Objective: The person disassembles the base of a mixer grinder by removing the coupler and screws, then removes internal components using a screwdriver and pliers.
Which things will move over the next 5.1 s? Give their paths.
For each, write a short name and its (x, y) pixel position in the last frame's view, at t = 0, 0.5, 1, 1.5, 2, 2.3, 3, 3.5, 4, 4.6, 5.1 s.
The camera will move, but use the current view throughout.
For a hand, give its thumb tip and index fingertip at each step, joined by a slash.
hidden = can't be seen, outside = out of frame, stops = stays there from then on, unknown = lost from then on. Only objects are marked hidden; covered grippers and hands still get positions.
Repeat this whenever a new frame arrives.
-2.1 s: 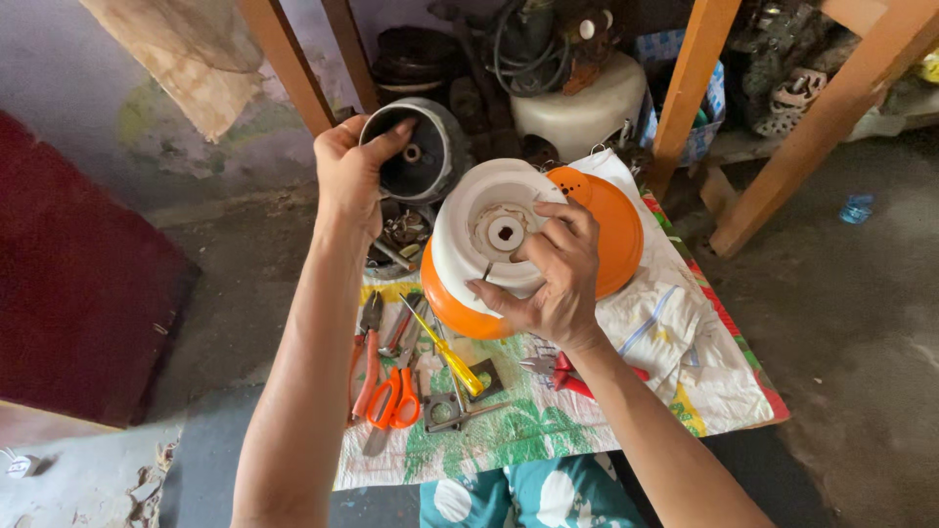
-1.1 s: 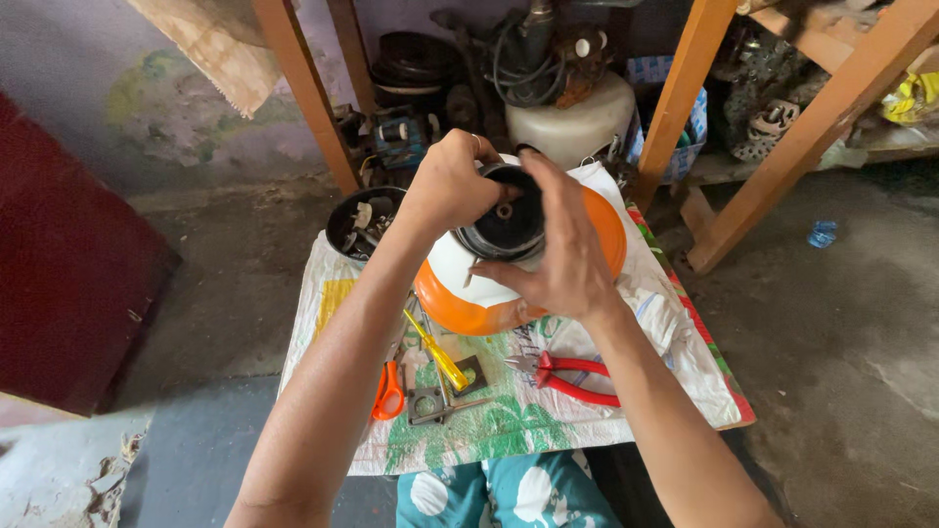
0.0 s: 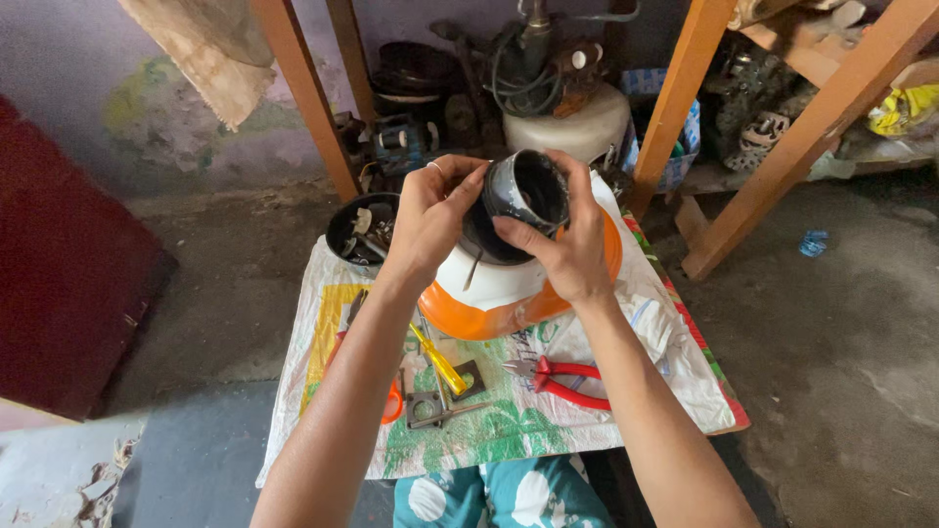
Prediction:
dark grey cup-shaped part with threaded bush: (521, 199) (507, 221) (520, 208) (524, 181) (497, 194) (494, 189) (472, 180) (470, 186) (499, 219) (494, 219) (477, 162)
thin metal ring washer: hidden hidden hidden (496, 235) hidden hidden hidden (519, 185) (503, 214) (491, 217) (476, 149)
left hand: (476, 172)/(490, 170) (492, 175)/(496, 181) (474, 172)/(490, 179) (461, 191)/(465, 185) (467, 172)/(440, 158) (493, 162)/(480, 168) (438, 145)/(457, 175) (445, 149)/(455, 176) (475, 190)/(478, 203) (462, 186)/(475, 212) (456, 126)/(430, 163)
right hand: (503, 222)/(542, 158) (471, 270)/(548, 171) (499, 241)/(557, 183) (561, 149)/(538, 163) (522, 156)/(522, 170) (525, 158)/(523, 180) (466, 244)/(482, 221) (525, 217)/(521, 190) (517, 224)/(512, 210) (480, 268)/(492, 189) (463, 188)/(467, 132)

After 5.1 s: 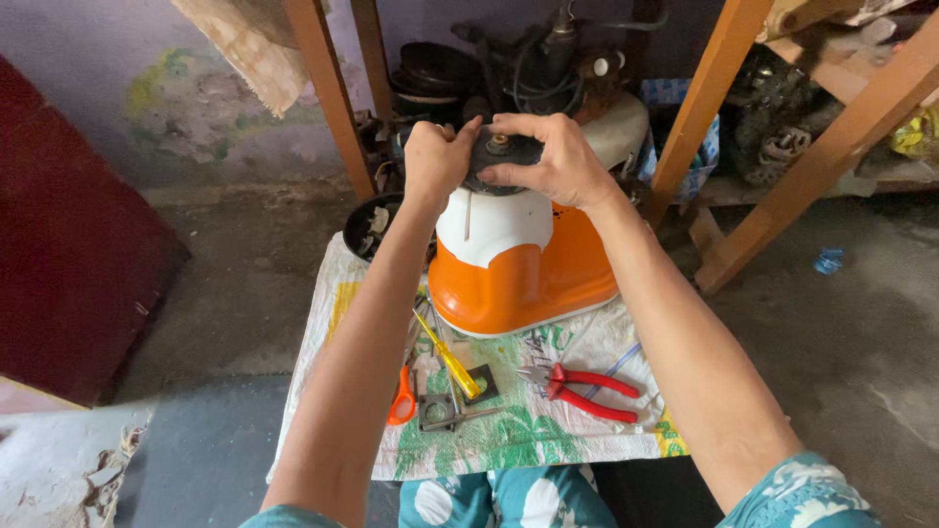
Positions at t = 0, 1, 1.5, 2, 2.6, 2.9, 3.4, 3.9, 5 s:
dark grey cup-shaped part with threaded bush: (499, 158) (486, 164) (505, 187) (491, 182) (489, 189) (484, 189) (488, 195) (496, 194) (498, 195)
thin metal ring washer: (499, 145) (494, 155) (509, 184) (504, 184) hidden hidden hidden (506, 195) (510, 193)
left hand: (478, 122)/(450, 159) (445, 154)/(442, 167) (457, 180)/(453, 174) (448, 177)/(449, 171) (449, 183)/(449, 175) stops
right hand: (486, 183)/(491, 128) (472, 185)/(492, 144) (488, 237)/(488, 144) (459, 204)/(482, 149) (461, 219)/(458, 170) (448, 214)/(460, 163) (460, 225)/(458, 173) (465, 231)/(463, 174) (465, 222)/(487, 166)

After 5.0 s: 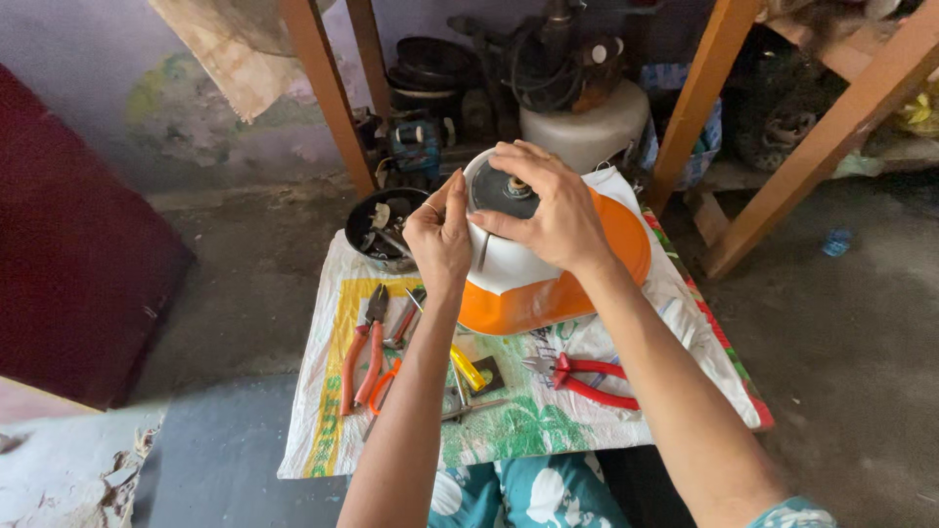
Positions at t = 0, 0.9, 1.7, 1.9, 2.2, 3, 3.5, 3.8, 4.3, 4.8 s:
dark grey cup-shaped part with threaded bush: (506, 191) (512, 190) (513, 190) (516, 192) (518, 191) (517, 189) (519, 191) (519, 191) (518, 198) (521, 204)
metal hex nut: hidden hidden hidden hidden hidden hidden hidden hidden (430, 250) (431, 219)
thin metal ring washer: (518, 188) (518, 187) (519, 186) (521, 189) (521, 188) (518, 186) (520, 187) (520, 189) (528, 196) (530, 204)
left hand: (457, 182)/(456, 173) (458, 183)/(457, 174) (459, 183)/(456, 175) (460, 185)/(457, 175) (460, 183)/(457, 175) (458, 181)/(455, 173) (459, 184)/(458, 174) (460, 185)/(457, 175) (391, 202)/(436, 190) (434, 213)/(421, 196)
right hand: (474, 219)/(495, 161) (475, 221)/(528, 149) (476, 216)/(546, 144) (486, 235)/(545, 143) (498, 239)/(535, 135) (496, 254)/(569, 163) (499, 256)/(569, 185) (508, 244)/(573, 178) (483, 258)/(524, 144) (484, 261)/(525, 151)

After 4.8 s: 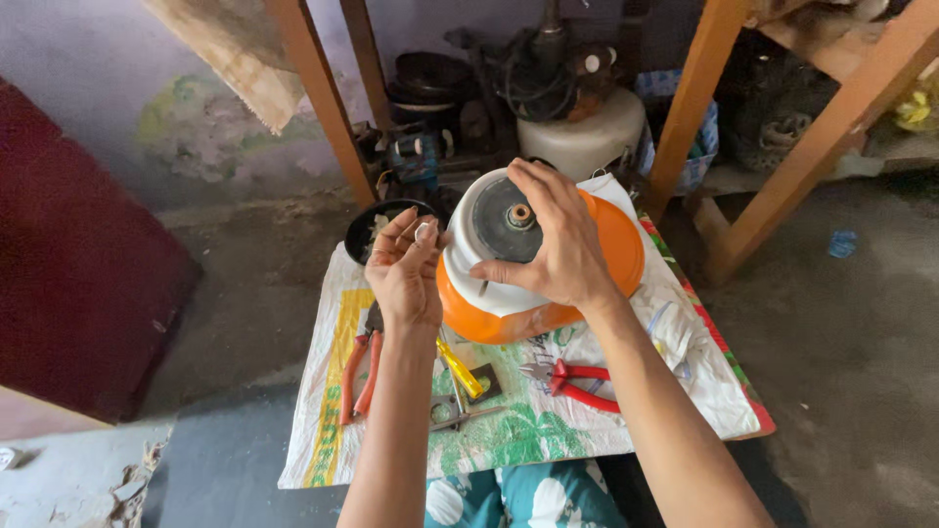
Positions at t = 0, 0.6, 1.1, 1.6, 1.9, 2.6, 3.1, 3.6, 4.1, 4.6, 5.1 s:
dark grey cup-shaped part with threaded bush: (511, 219) (528, 219) (531, 230) (518, 215) stops
metal hex nut: (424, 233) (523, 210) stops
left hand: (427, 227)/(415, 211) (521, 218)/(532, 166) (519, 225)/(544, 167) (498, 168)/(500, 154) (475, 164)/(497, 166) stops
right hand: (475, 275)/(514, 167) (493, 251)/(546, 148) (494, 247)/(540, 150) (480, 261)/(530, 157) (534, 215)/(511, 191) (578, 197)/(521, 191) (603, 191)/(525, 185) (609, 192)/(527, 181) (615, 192)/(531, 184) (569, 192)/(540, 174) (513, 214)/(540, 155)

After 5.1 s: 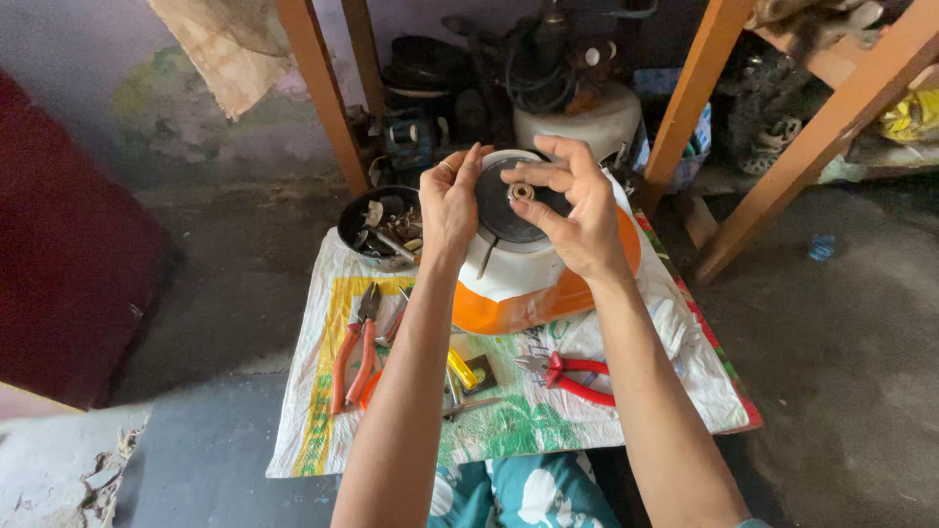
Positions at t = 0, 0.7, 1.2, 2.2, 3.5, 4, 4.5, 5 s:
metal hex nut: (519, 194) (515, 192) (516, 193) (522, 198) (532, 192) (541, 195) (520, 213) (524, 202)
right hand: (512, 203)/(541, 142) (498, 207)/(546, 149) (505, 201)/(544, 141) (519, 209)/(544, 142) (537, 198)/(571, 160) (540, 206)/(551, 149) (521, 227)/(531, 156) (525, 216)/(518, 188)

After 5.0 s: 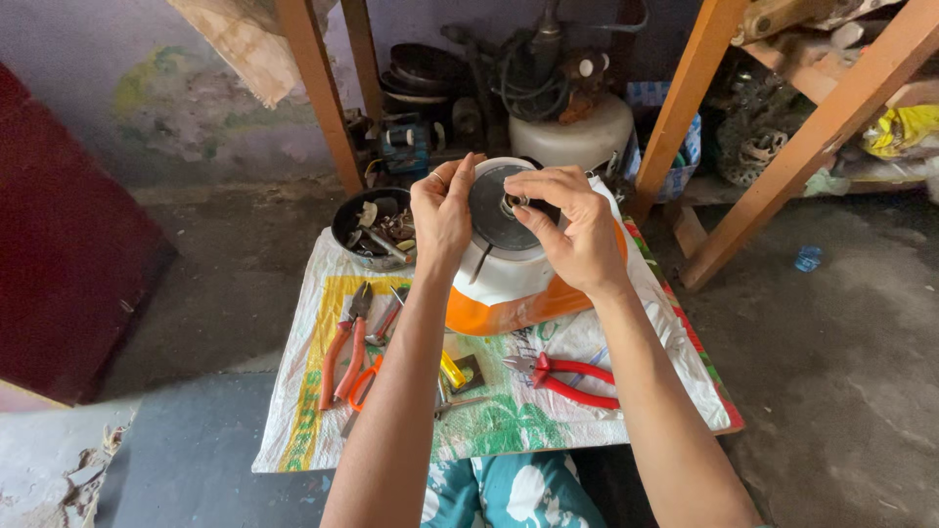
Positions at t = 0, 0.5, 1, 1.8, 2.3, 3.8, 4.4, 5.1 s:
metal hex nut: (515, 201) (515, 202) (513, 201) (513, 202) (514, 202) (514, 198) (536, 208) (521, 201)
right hand: (516, 215)/(509, 187) (502, 213)/(507, 183) (481, 222)/(516, 174) (485, 231)/(532, 188) (487, 236)/(543, 175) (493, 226)/(523, 182) (505, 214)/(530, 189) (492, 218)/(517, 178)

